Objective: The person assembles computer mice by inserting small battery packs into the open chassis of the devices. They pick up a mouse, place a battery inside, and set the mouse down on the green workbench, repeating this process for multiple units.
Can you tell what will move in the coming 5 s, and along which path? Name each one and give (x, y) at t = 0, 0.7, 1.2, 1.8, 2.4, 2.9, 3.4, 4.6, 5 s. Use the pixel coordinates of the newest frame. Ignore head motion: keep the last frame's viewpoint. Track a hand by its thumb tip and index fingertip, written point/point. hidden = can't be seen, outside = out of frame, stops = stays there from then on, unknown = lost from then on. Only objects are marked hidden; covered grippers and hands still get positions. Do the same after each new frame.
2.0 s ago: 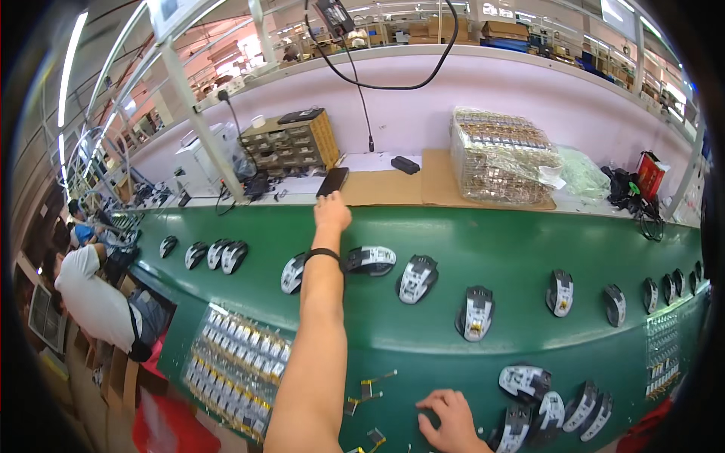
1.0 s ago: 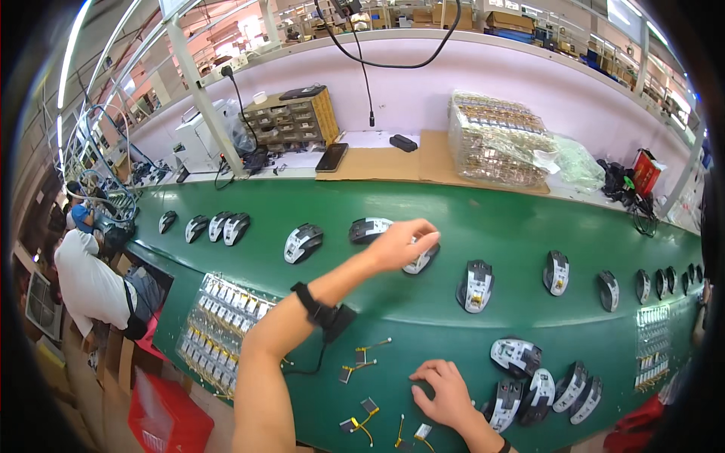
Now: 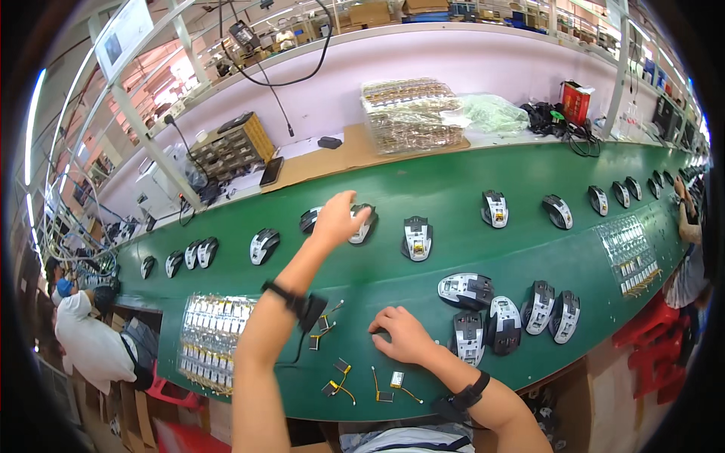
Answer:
black and silver mouse: (362, 224) (369, 252) (329, 294) (332, 301) (332, 299) (336, 301) (336, 299) (345, 312) (344, 325)
small wired battery pack: (397, 379) hidden hidden hidden hidden (392, 362) (392, 369) hidden (399, 337)
left hand: (368, 209)/(355, 202) (376, 243)/(363, 235) (314, 277)/(332, 272) (313, 284)/(332, 283) (313, 286)/(330, 280) (319, 288)/(334, 283) (316, 292)/(336, 276) (342, 336)/(350, 282) (351, 349)/(351, 291)
right hand: (377, 338)/(374, 330) (380, 367)/(372, 339) (363, 368)/(350, 343) (389, 384)/(369, 363) (431, 384)/(419, 370) (410, 373)/(399, 357) (424, 372)/(416, 369) (380, 336)/(381, 336) (379, 334)/(383, 335)

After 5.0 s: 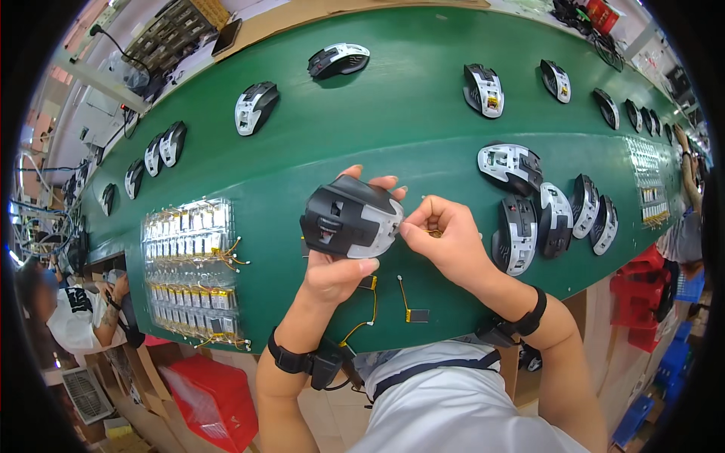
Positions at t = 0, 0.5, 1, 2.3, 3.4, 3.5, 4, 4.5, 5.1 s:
black and silver mouse: (352, 220) (365, 237) (358, 233) (353, 232) (340, 199) (356, 202) (367, 205) (354, 213) (354, 214)
small wired battery pack: (435, 232) (433, 230) (425, 229) (428, 235) (441, 179) (442, 179) (411, 214) (404, 229) (383, 241)
left hand: (373, 263)/(357, 163) (391, 275)/(373, 182) (386, 273)/(363, 170) (373, 274)/(355, 170) (349, 239)/(347, 155) (362, 243)/(362, 160) (362, 226)/(378, 172) (341, 221)/(375, 178) (335, 219)/(378, 183)
right hand: (402, 227)/(408, 228) (402, 236)/(415, 235) (397, 232)/(403, 231) (395, 230)/(400, 226) (433, 191)/(428, 177) (443, 182)/(433, 165) (417, 209)/(409, 193) (414, 232)/(397, 209) (396, 253)/(393, 236)

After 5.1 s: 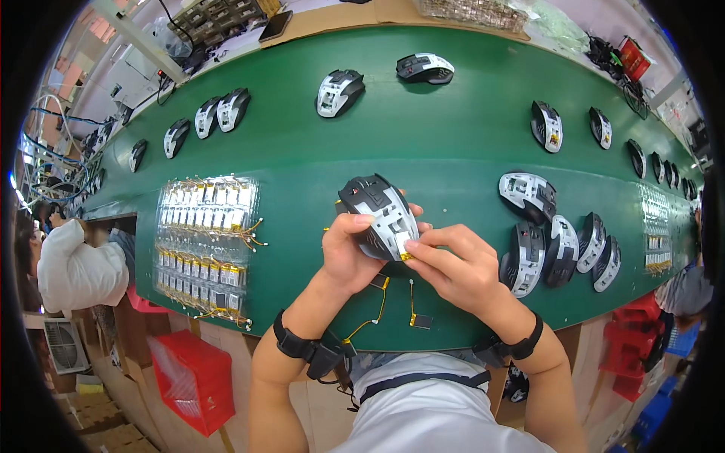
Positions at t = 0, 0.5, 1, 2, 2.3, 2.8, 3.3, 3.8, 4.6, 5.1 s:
black and silver mouse: (379, 216) (386, 229) (384, 222) (379, 215) (385, 221) (388, 222) (416, 203) (497, 120) (503, 127) (503, 127)
black and silver mouse: (425, 69) (425, 69) (425, 69) (425, 69) (425, 69) (425, 69) (425, 69) (425, 69) (457, 71) (250, 122)
small wired battery pack: (402, 246) (401, 260) (403, 246) (404, 228) (410, 238) (408, 238) (434, 233) (498, 130) (503, 137) (503, 137)
left hand: (362, 217)/(404, 192) (375, 234)/(412, 204) (372, 222)/(407, 197) (358, 220)/(386, 179) (374, 233)/(394, 182) (358, 222)/(388, 186) (364, 197)/(394, 176) (477, 113)/(454, 114) (450, 88)/(442, 54) (215, 160)/(231, 102)
right hand: (411, 259)/(413, 241) (408, 270)/(415, 261) (415, 259)/(418, 248) (409, 247)/(408, 237) (414, 249)/(422, 241) (424, 258)/(412, 248) (441, 240)/(433, 236) (398, 291)/(410, 270) (401, 291)/(400, 285) (392, 278)/(390, 273)

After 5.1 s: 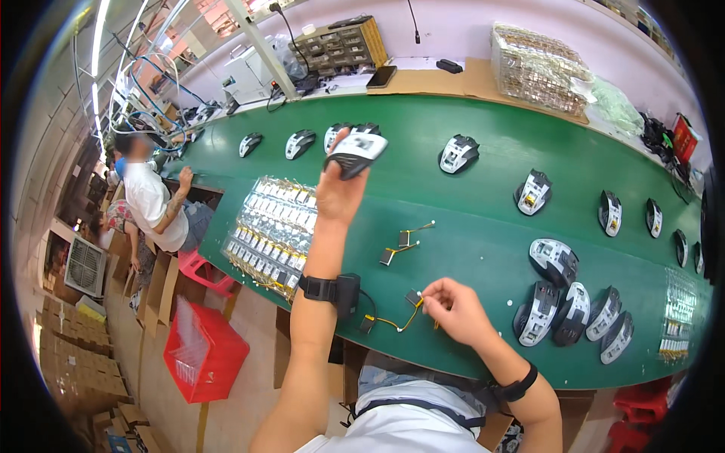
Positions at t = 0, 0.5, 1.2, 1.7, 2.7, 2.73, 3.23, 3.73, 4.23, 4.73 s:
black and silver mouse: (356, 152) (409, 221) (431, 255) (432, 260) (426, 250) (427, 251) (439, 245) stops
small wired battery pack: hidden hidden hidden hidden hidden hidden (447, 315) (473, 261) (445, 269) (444, 280)
left hand: (326, 169)/(343, 133) (382, 212)/(413, 174) (420, 223)/(457, 217) (423, 225)/(454, 225) (408, 238)/(447, 209) (408, 239)/(447, 209) (423, 227)/(455, 208) (428, 222)/(458, 224) stops
right hand: (425, 300)/(426, 297) (455, 277)/(451, 279) (444, 290)/(449, 282) (445, 293)/(445, 283) (430, 290)/(421, 301) (430, 290)/(421, 301) (441, 284)/(433, 292) (470, 269)/(474, 250) (454, 279)/(452, 257) (443, 290)/(447, 273)

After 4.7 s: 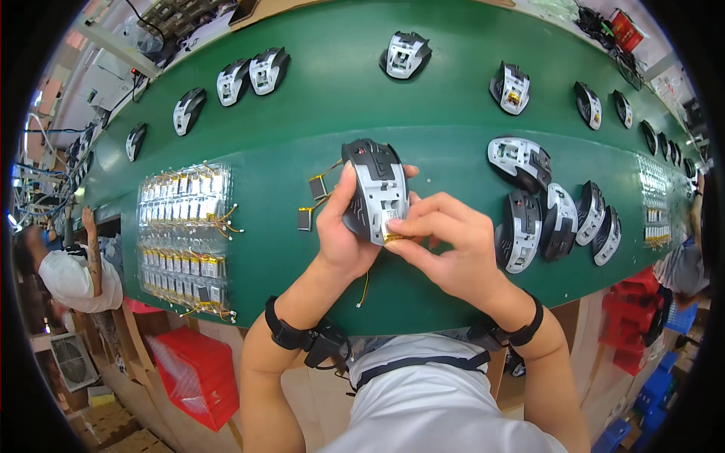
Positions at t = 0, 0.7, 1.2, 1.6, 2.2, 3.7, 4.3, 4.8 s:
black and silver mouse: (375, 190) (386, 198) (366, 190) (371, 192) (362, 190) (368, 123) (420, 80) (403, 81)
black and silver mouse: (406, 55) (406, 55) (406, 55) (406, 55) (406, 55) (406, 55) (406, 55) (510, 49)
small wired battery pack: (391, 228) (395, 232) (388, 211) (394, 212) (389, 212) (346, 139) (395, 94) hidden
left hand: (337, 164)/(388, 149) (345, 170)/(398, 158) (332, 158)/(383, 149) (335, 163)/(382, 153) (329, 163)/(378, 153) (298, 91)/(350, 88) (389, 59)/(378, 59) (471, 59)/(424, 31)
right hand: (395, 245)/(395, 224) (401, 239)/(415, 229) (414, 228)/(408, 217) (406, 225)/(410, 218) (408, 224)/(411, 217) (377, 300)/(363, 298) (360, 286)/(361, 279) (368, 245)/(372, 237)

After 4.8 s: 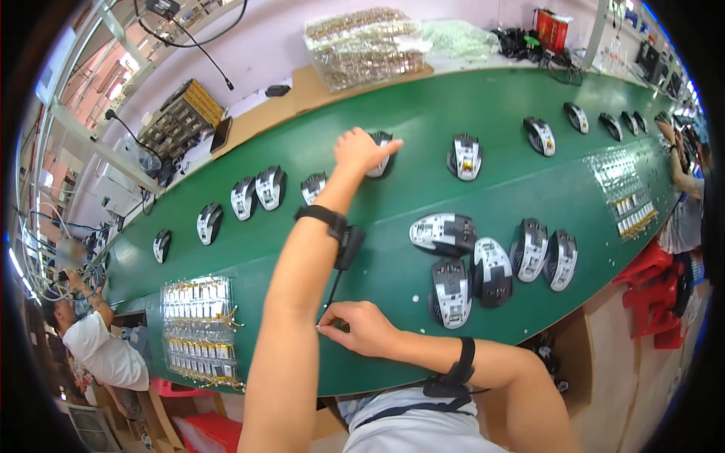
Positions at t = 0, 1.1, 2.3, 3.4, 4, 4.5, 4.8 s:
black and silver mouse: (381, 155) (315, 268) (350, 282) (330, 285) (298, 315) (301, 329) (293, 293)
left hand: (395, 149)/(353, 136) (296, 281)/(303, 262) (298, 273)/(327, 265) (283, 281)/(320, 266) (252, 313)/(265, 261) (269, 322)/(270, 267) (250, 292)/(279, 257)
right hand: (325, 328)/(328, 322) (340, 306)/(343, 304) (350, 317)/(342, 316) (347, 322)/(337, 316) (331, 325)/(330, 332) (332, 333)/(340, 340) (330, 328)/(334, 327)

